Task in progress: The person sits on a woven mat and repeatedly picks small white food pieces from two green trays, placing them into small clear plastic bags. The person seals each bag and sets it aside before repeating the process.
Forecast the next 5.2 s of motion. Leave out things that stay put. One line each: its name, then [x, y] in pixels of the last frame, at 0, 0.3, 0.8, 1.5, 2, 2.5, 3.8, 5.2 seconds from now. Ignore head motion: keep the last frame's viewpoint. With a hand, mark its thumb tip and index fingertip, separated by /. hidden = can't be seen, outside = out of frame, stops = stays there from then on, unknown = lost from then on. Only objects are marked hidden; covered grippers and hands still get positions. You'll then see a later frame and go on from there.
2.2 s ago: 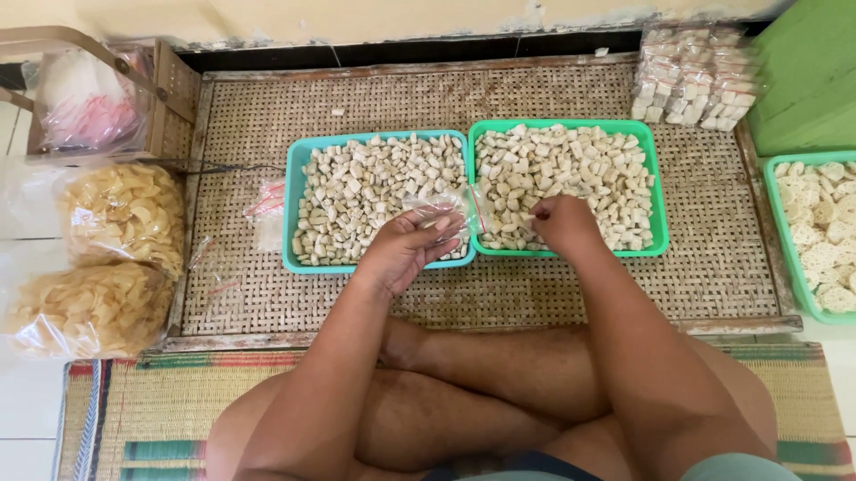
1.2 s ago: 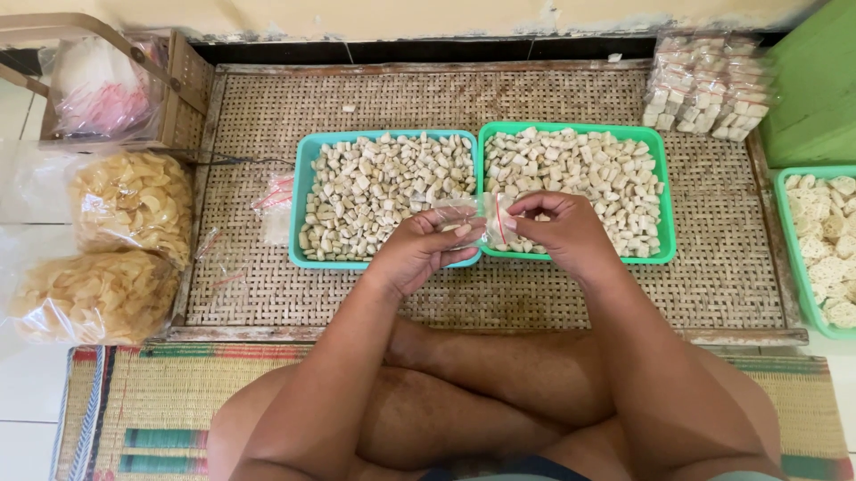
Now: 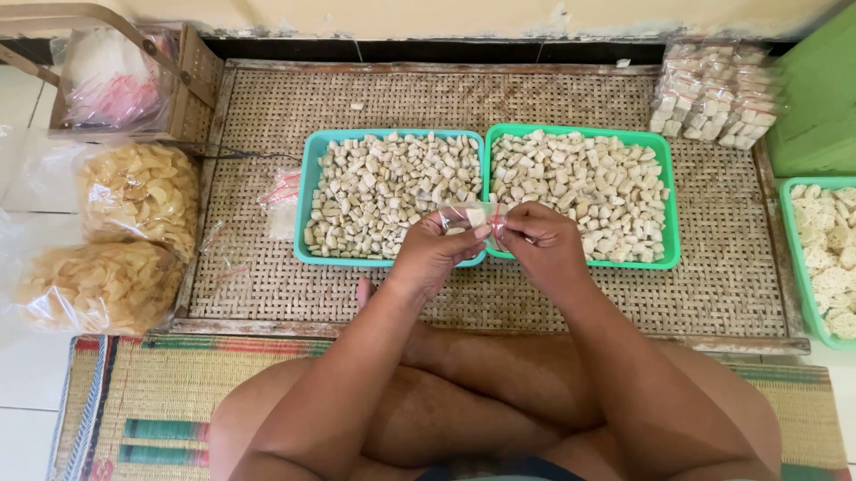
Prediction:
white food piece: [476, 216] [478, 215] [480, 217] [460, 218] [454, 217] [442, 207] [441, 202] hidden
white food piece: hidden hidden hidden hidden hidden hidden [525, 200] [482, 244]
left hand: [486, 230]/[474, 219] [493, 229]/[484, 221] [489, 231]/[488, 214] [481, 225]/[484, 216] [473, 221]/[481, 216] [458, 206]/[469, 205] [449, 199]/[466, 203] [463, 207]/[478, 212]
right hand: [495, 232]/[492, 226] [497, 232]/[495, 221] [502, 231]/[497, 224] [500, 241]/[477, 233] [498, 244]/[476, 228] [577, 175]/[575, 160] [529, 203]/[531, 193] [499, 248]/[490, 235]

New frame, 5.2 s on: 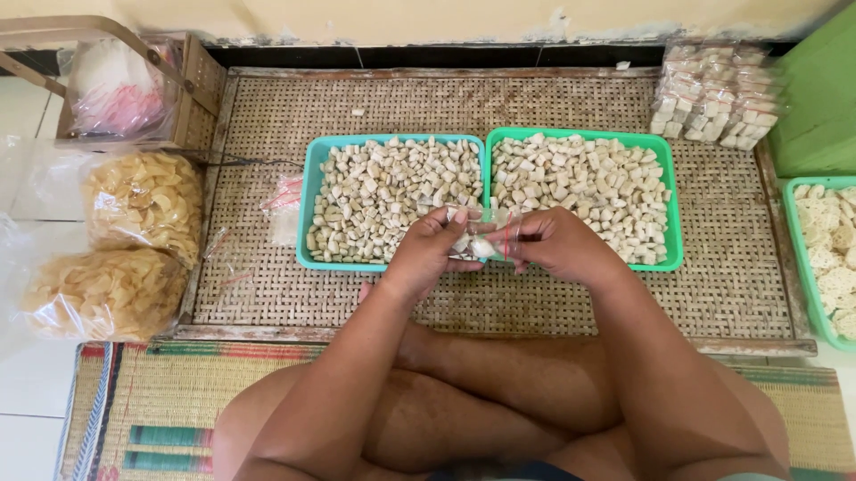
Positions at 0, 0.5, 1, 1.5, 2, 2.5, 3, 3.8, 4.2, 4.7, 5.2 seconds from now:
small clear zip bag: [473, 231] [473, 231] [461, 212] [464, 218] [471, 222] [470, 219] [470, 220] [476, 226] [475, 226] [474, 226] [468, 220]
white food piece: [483, 247] [478, 247] [463, 228] [464, 231] [472, 236] [472, 233] [471, 234] [479, 238] [479, 241] [478, 240] [472, 235]
white food piece: hidden hidden hidden hidden hidden [563, 212] [520, 213] [485, 214] [474, 214] [468, 212] [460, 206]
left hand: [463, 211]/[478, 215] [462, 210]/[478, 214] [438, 195]/[455, 197] [441, 198]/[454, 200] [450, 204]/[463, 203] [449, 200]/[465, 201] [449, 200]/[465, 201] [469, 210]/[474, 208] [481, 224]/[475, 212] [474, 220]/[473, 218] [468, 213]/[467, 210]
right hand: [500, 251]/[491, 238] [501, 253]/[491, 241] [568, 190]/[565, 175] [587, 214]/[589, 208] [567, 240]/[568, 228] [563, 225]/[563, 213] [525, 218]/[529, 208] [496, 222]/[503, 217] [494, 227]/[493, 216] [492, 230]/[485, 216] [572, 209]/[569, 198]

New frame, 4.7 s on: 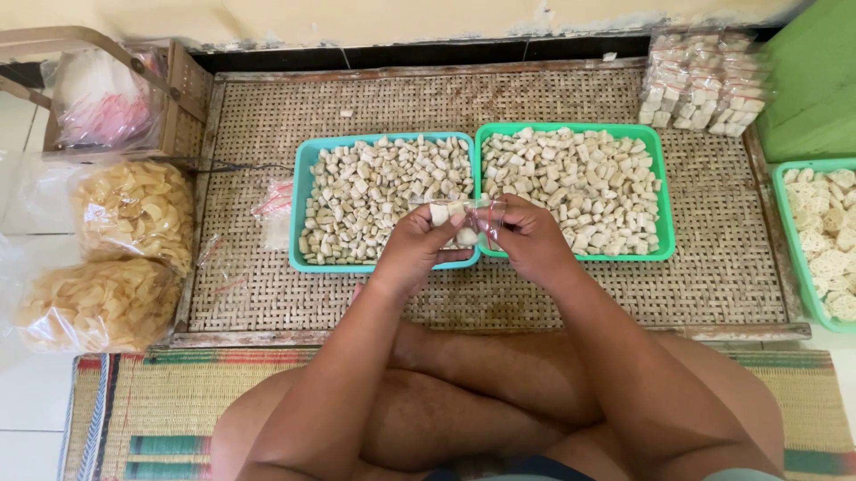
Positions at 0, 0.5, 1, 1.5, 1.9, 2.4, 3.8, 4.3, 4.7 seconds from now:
white food piece: hidden hidden hidden hidden [521, 197] [497, 210] [466, 222] stops
right hand: [481, 225]/[473, 212] [561, 202]/[557, 190] [531, 230]/[525, 218] [528, 216]/[530, 209] [524, 206]/[519, 181] [506, 213]/[509, 201] [476, 223]/[479, 225] [483, 236]/[482, 222] [485, 240]/[478, 233]

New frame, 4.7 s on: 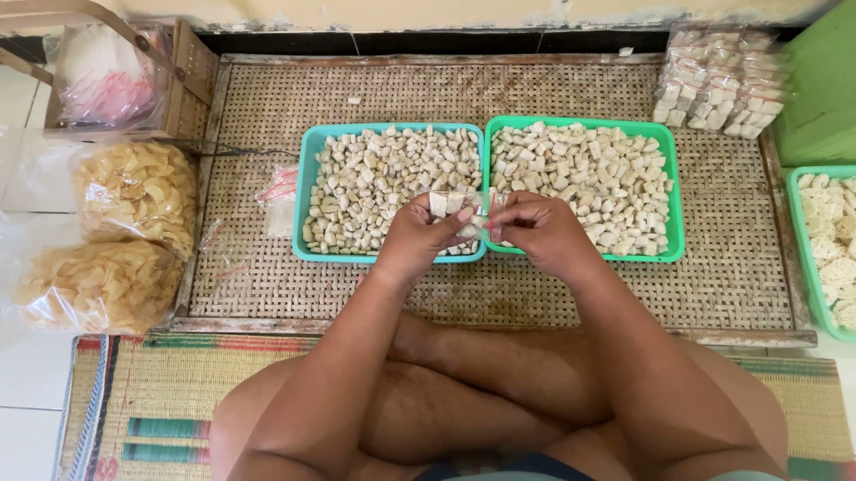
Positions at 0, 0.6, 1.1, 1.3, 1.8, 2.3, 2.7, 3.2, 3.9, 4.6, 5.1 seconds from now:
small clear zip bag: [464, 214] [428, 187] [437, 193] [440, 195] [442, 196] [449, 200] [456, 207] [455, 207] [451, 203] [451, 208] [448, 210]
white food piece: [437, 203] [397, 183] [406, 188] [410, 188] [413, 190] [419, 193] [427, 197] [427, 198] [421, 200] stops
white food piece: [455, 202] [414, 179] [423, 184] [427, 186] [430, 187] [437, 190] [445, 195] [444, 195] [439, 195] stops
white food piece: hidden hidden hidden hidden [502, 211] [493, 213] [486, 224] [478, 219] [469, 208] hidden hidden
left hand: [471, 209]/[462, 204] [433, 187]/[424, 179] [443, 192]/[434, 184] [446, 193]/[437, 185] [451, 193]/[440, 187] [457, 201]/[448, 192] [462, 204]/[454, 197] [466, 201]/[457, 195] [459, 201]/[451, 193] [467, 210]/[458, 200] [460, 204]/[455, 193]
right hand: [494, 235]/[487, 227] [499, 219]/[494, 210] [506, 235]/[502, 232] [499, 240]/[502, 239] [504, 212]/[500, 210] [499, 216]/[499, 203] [498, 228]/[492, 216] [490, 227]/[492, 219] [486, 215]/[487, 212] [481, 221]/[484, 223] [493, 216]/[490, 213]

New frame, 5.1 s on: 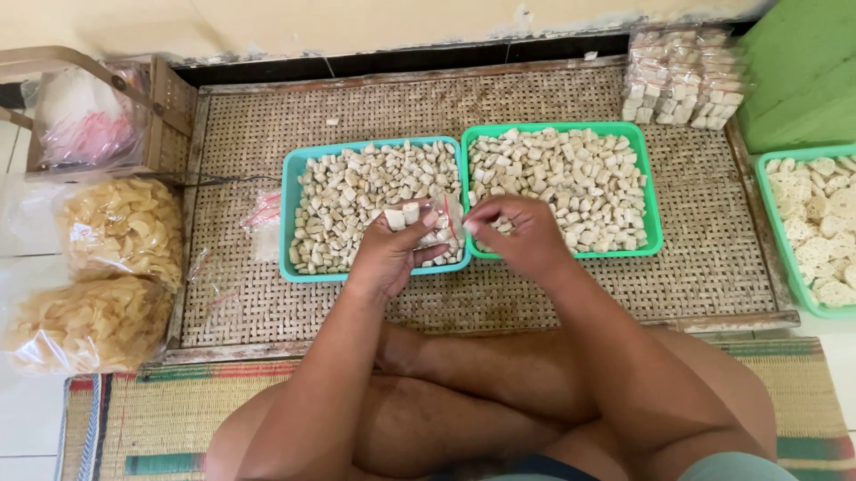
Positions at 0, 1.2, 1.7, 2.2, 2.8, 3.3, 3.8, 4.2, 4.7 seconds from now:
white food piece: hidden hidden [489, 176] [454, 205] [443, 203] [433, 207] [428, 208] [415, 203] [416, 204]
left hand: [437, 216]/[432, 205] [421, 201]/[431, 203] [407, 198]/[418, 199] [418, 199]/[428, 204] [416, 199]/[429, 204] [418, 199]/[428, 205] [438, 211]/[433, 209] [422, 205]/[416, 202] [424, 206]/[420, 204]
right hand: [470, 225]/[466, 223] [540, 178]/[542, 173] [498, 181]/[501, 169] [463, 210]/[466, 195] [455, 213]/[458, 202] [454, 214]/[453, 205] [460, 217]/[448, 205] [491, 197]/[479, 176] [560, 191]/[558, 187]

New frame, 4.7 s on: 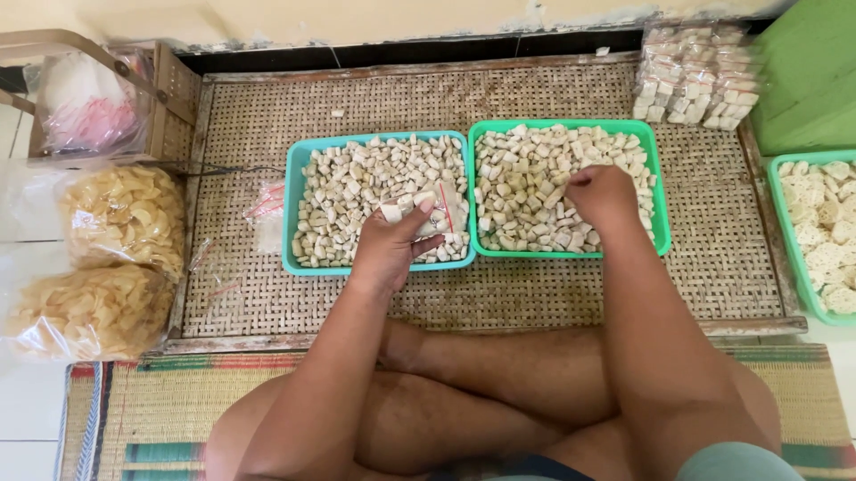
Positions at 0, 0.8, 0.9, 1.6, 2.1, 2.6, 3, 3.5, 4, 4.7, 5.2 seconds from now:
small clear zip bag: [424, 214] [425, 215] [427, 212] [447, 253] [441, 229] stops
left hand: [432, 200]/[427, 198] [438, 203]/[431, 199] [438, 203]/[431, 200] [459, 234]/[454, 228] [443, 206]/[440, 204] [444, 208]/[442, 206] [448, 216]/[447, 214] [448, 218]/[447, 216] [452, 219]/[450, 215] [450, 213]/[448, 205] [436, 203]/[438, 200]
right hand: [569, 187]/[567, 184] [536, 190]/[538, 183] [511, 181]/[511, 176] [460, 230]/[453, 227] [468, 211]/[467, 205] [468, 226]/[467, 213] [473, 236]/[471, 223] [472, 237]/[467, 225] [464, 232]/[459, 226] [463, 227]/[461, 222] [453, 218]/[454, 208]

